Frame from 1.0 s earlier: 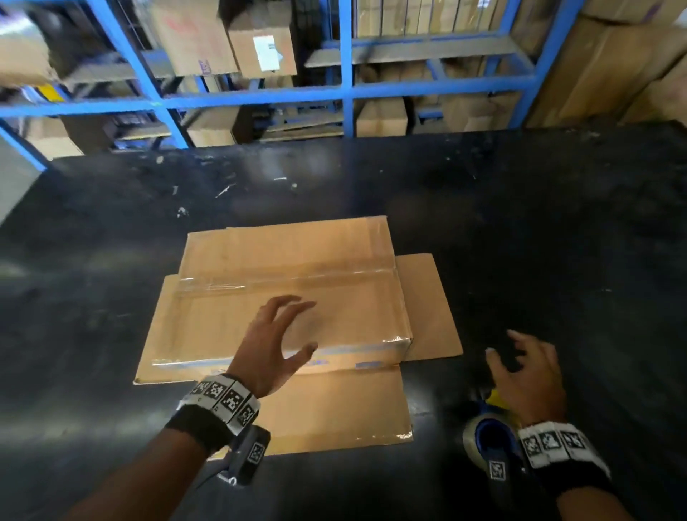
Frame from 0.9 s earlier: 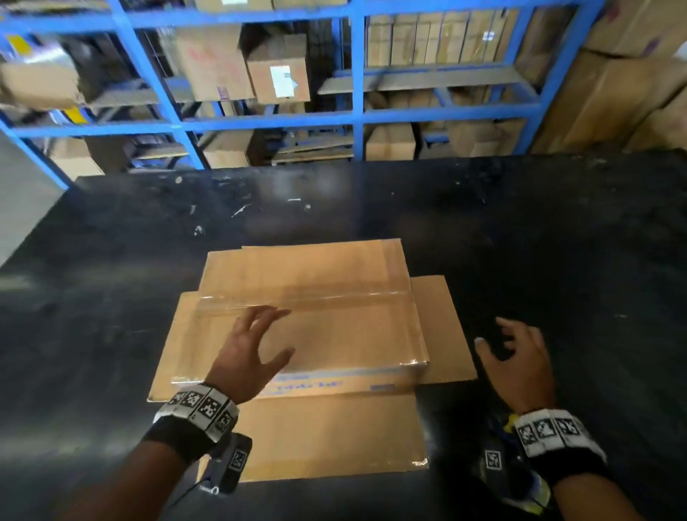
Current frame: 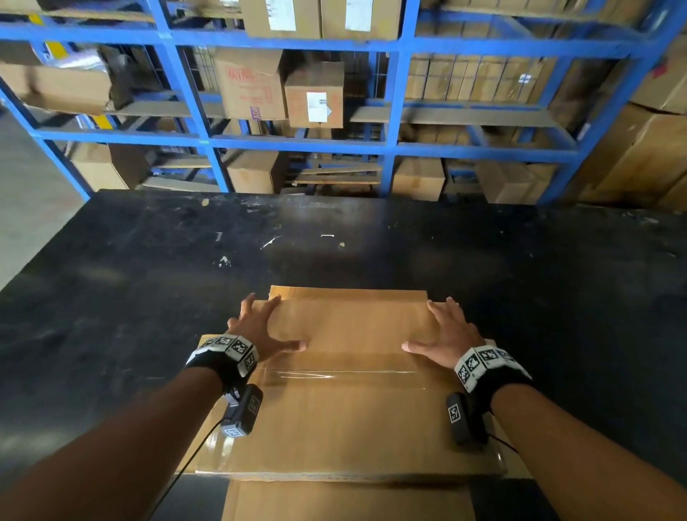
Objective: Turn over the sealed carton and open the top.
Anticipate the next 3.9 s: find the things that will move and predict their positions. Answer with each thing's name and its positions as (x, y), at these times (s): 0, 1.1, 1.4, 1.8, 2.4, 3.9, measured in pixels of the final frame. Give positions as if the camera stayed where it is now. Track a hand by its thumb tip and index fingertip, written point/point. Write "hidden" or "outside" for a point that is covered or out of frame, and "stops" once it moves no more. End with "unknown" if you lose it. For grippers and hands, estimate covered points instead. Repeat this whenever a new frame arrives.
brown Glodway cardboard carton: (350, 385) (352, 270) (351, 321) (348, 357) (351, 351) (352, 361)
left hand: (307, 348)/(280, 297) (272, 254)/(206, 162) (271, 372)/(248, 306) (267, 395)/(249, 336) (252, 328)/(233, 276) (247, 375)/(184, 291)
right hand: (404, 347)/(433, 302) (448, 270)/(520, 187) (434, 376)/(470, 315) (438, 399)/(463, 342) (441, 338)/(475, 276) (468, 368)/(532, 307)

